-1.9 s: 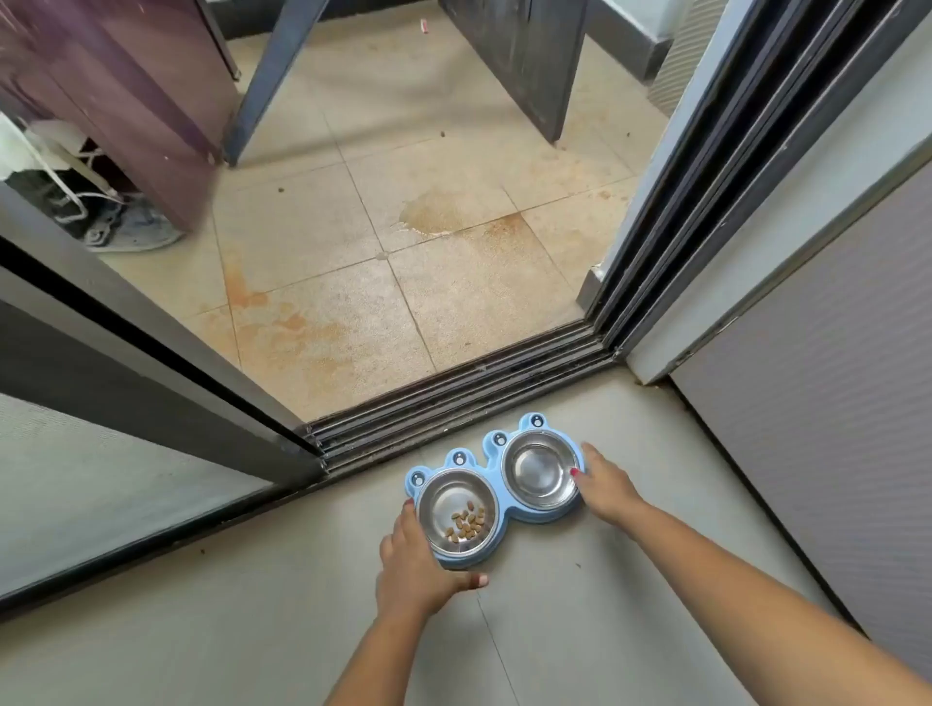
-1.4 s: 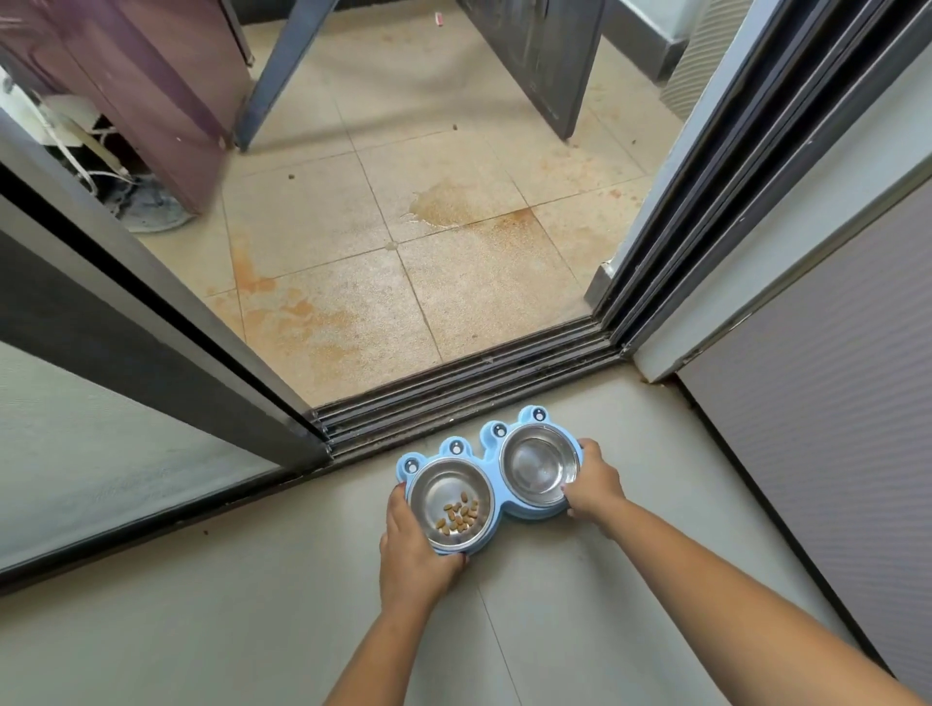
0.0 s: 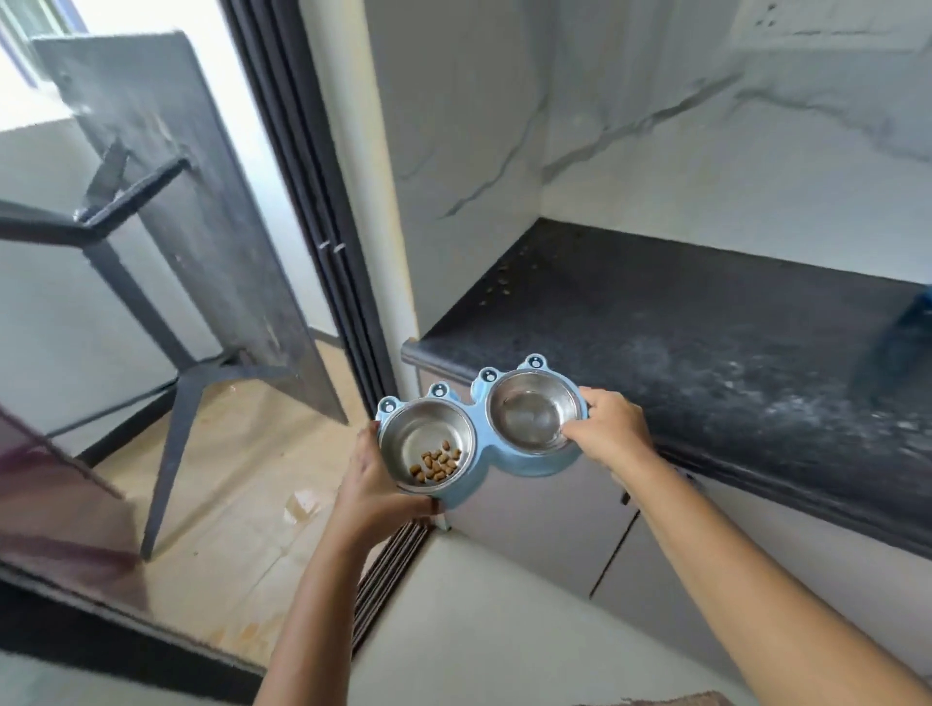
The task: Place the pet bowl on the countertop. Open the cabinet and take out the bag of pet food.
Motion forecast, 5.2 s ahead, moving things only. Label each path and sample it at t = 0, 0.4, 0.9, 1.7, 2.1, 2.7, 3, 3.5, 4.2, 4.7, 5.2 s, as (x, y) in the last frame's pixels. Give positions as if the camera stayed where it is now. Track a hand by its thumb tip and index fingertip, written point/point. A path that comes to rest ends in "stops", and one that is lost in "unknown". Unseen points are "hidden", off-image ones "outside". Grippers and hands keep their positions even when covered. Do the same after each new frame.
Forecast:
light blue double pet bowl: (482, 431) (681, 372) (813, 393) (842, 331) hidden hidden hidden hidden hidden hidden hidden
left hand: (454, 504)/(408, 425) (627, 426)/(590, 356) (732, 424)/(704, 357) outside outside outside outside outside unknown
right hand: (578, 429)/(568, 413) (761, 400)/(759, 384) (881, 448)/(886, 437) outside outside outside outside outside unknown

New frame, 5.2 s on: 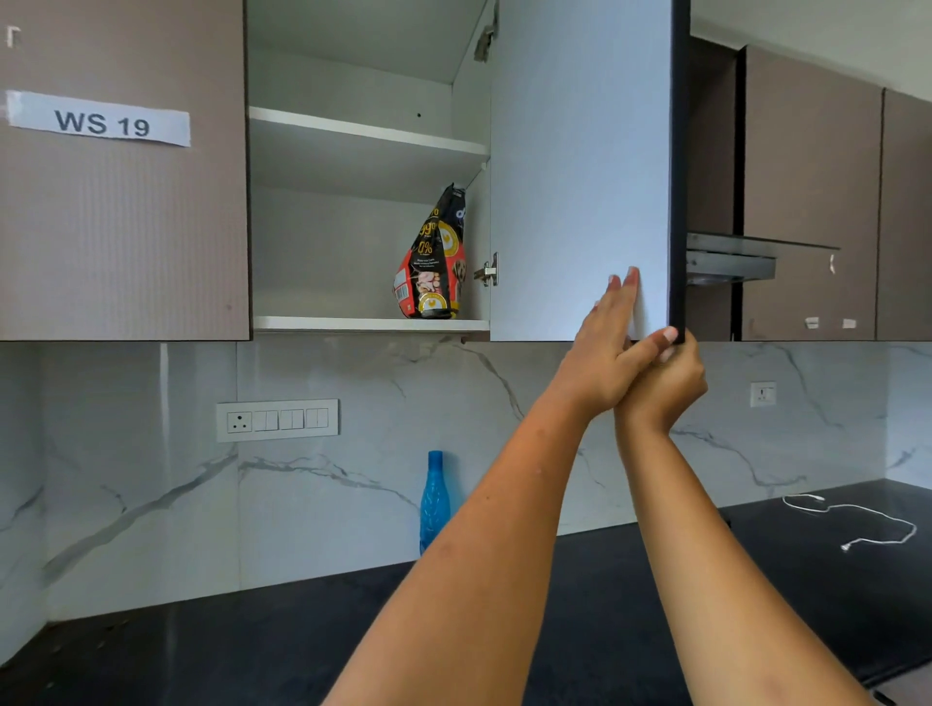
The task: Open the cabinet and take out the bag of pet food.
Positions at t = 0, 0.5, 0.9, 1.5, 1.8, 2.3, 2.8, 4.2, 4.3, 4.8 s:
brown cabinet door with paper sheet: (585, 167) (607, 192) (607, 192) (607, 192) (607, 192) (607, 192) (607, 192) (607, 192) (607, 192) hidden
red and black pet food bag: (433, 262) (433, 262) (433, 262) (433, 262) (430, 263) (430, 260) (433, 249) (215, 452) (176, 502) (89, 624)
left hand: (672, 330)/(630, 275) (601, 356)/(595, 318) (484, 351)/(477, 331) (395, 302)/(386, 279) (402, 294)/(393, 272) (404, 297)/(401, 272) (413, 289)/(402, 267) (157, 450)/(158, 473) (124, 494)/(123, 519) (49, 613)/(44, 644)
right hand: (676, 340)/(655, 349) (596, 360)/(584, 366) (482, 357)/(475, 363) (422, 307)/(429, 292) (399, 289)/(449, 266) (409, 289)/(455, 259) (417, 277)/(460, 259) (223, 505)/(253, 464) (187, 548)/(217, 505) (91, 675)/(131, 629)

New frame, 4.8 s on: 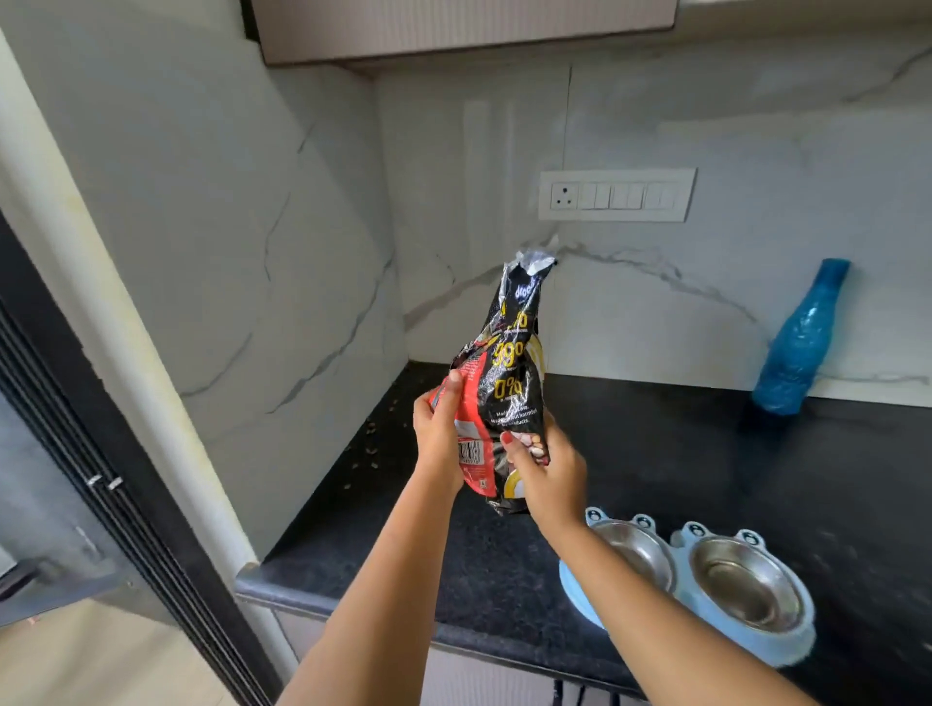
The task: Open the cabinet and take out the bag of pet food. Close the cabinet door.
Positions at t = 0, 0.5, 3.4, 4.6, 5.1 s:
brown cabinet door with paper sheet: hidden hidden outside (776, 19) hidden
red and black pet food bag: (499, 393) (485, 432) hidden (513, 454) (491, 436)
left hand: (462, 372)/(452, 393) (464, 421)/(451, 426) outside (516, 287)/(486, 264) (453, 422)/(446, 420)
right hand: (504, 437)/(524, 404) (477, 492)/(517, 449) (839, 93)/outside (534, 364)/(564, 317) (464, 482)/(519, 407)

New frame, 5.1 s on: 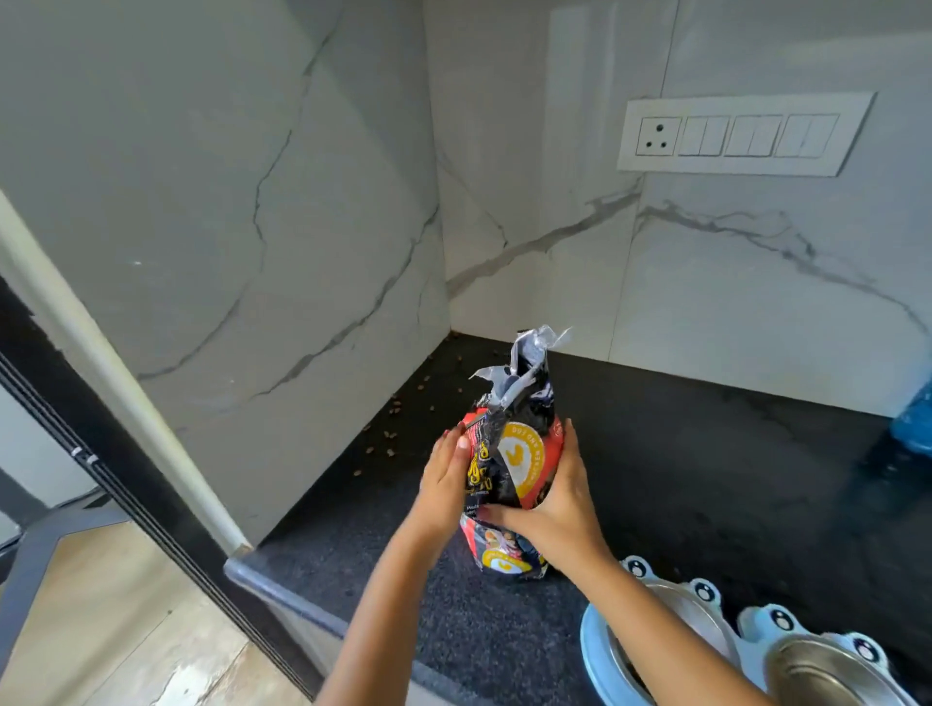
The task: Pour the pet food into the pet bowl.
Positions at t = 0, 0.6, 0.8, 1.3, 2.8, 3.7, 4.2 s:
red and black pet food bag: (511, 463) (528, 470) (507, 484) (510, 508) (501, 567) (505, 595) (489, 598)
left hand: (468, 433)/(467, 422) (485, 463)/(486, 428) (483, 477)/(469, 439) (471, 525)/(486, 431) (525, 625)/(509, 492) (477, 613)/(540, 528) (508, 612)/(542, 550)
right hand: (471, 513)/(560, 419) (508, 522)/(525, 478) (492, 523)/(498, 487) (494, 555)/(510, 511) (486, 621)/(507, 571) (515, 597)/(511, 567) (561, 607)/(517, 581)

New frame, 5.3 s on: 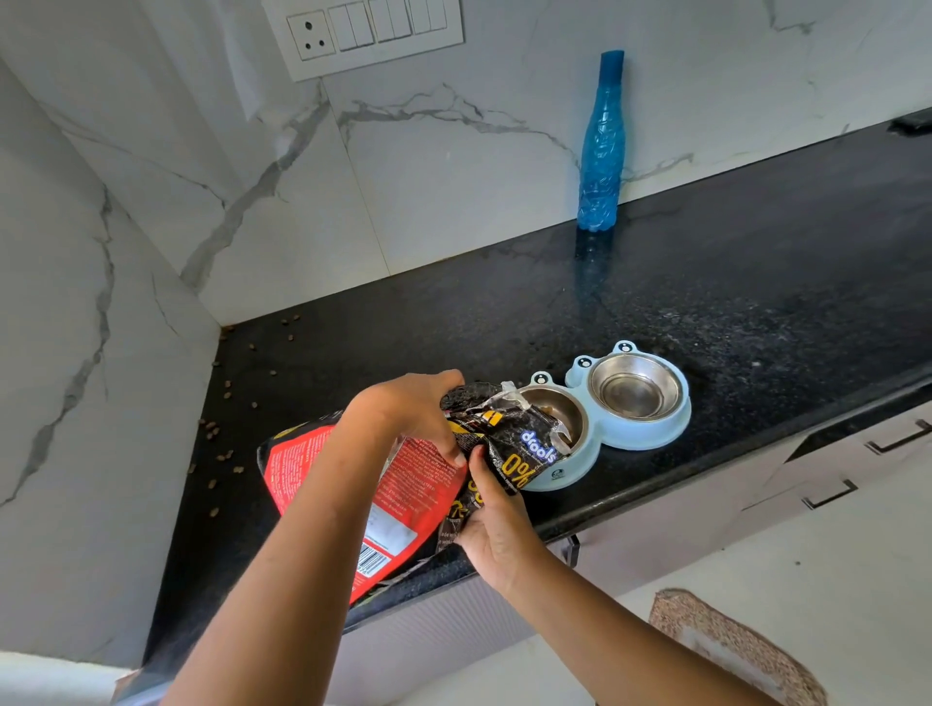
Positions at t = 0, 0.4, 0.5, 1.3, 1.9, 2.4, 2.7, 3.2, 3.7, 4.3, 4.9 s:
left hand: (462, 466)/(464, 394) (449, 450)/(458, 386) (447, 446)/(462, 397) (476, 450)/(469, 397) (474, 438)/(470, 404) (468, 435)/(471, 415) (469, 457)/(473, 413) (465, 442)/(470, 408) (458, 434)/(468, 399) (478, 448)/(465, 392) (472, 448)/(463, 392)
right hand: (473, 447)/(452, 446) (466, 436)/(444, 440) (455, 436)/(443, 437) (484, 434)/(455, 438) (481, 447)/(477, 450) (474, 453)/(468, 446) (476, 451)/(472, 442) (488, 434)/(476, 437) (484, 460)/(484, 454) (493, 463)/(486, 452) (481, 433)/(459, 437)

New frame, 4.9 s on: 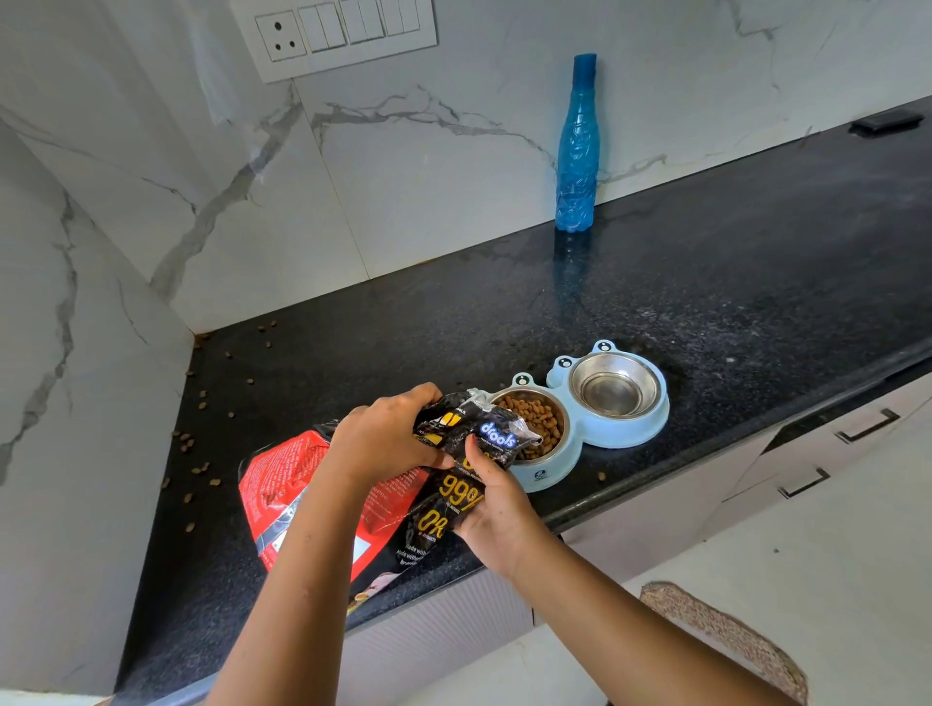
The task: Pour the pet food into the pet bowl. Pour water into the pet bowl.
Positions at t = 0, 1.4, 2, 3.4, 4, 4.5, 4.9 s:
red and black pet food bag: (386, 492) (357, 485) (305, 484) (228, 448) (160, 497) (160, 497) hidden
left hand: (453, 452)/(444, 395) (317, 356)/(349, 390) (59, 438)/(167, 411) (155, 523)/(122, 552) (420, 339)/(411, 329) (547, 183)/(540, 174) (561, 157)/(555, 148)
right hand: (462, 437)/(440, 441) (317, 484)/(346, 395) (108, 539)/(155, 427) (158, 497)/(196, 387) (437, 312)/(469, 255) (582, 163)/(609, 131) (571, 108)/(604, 80)

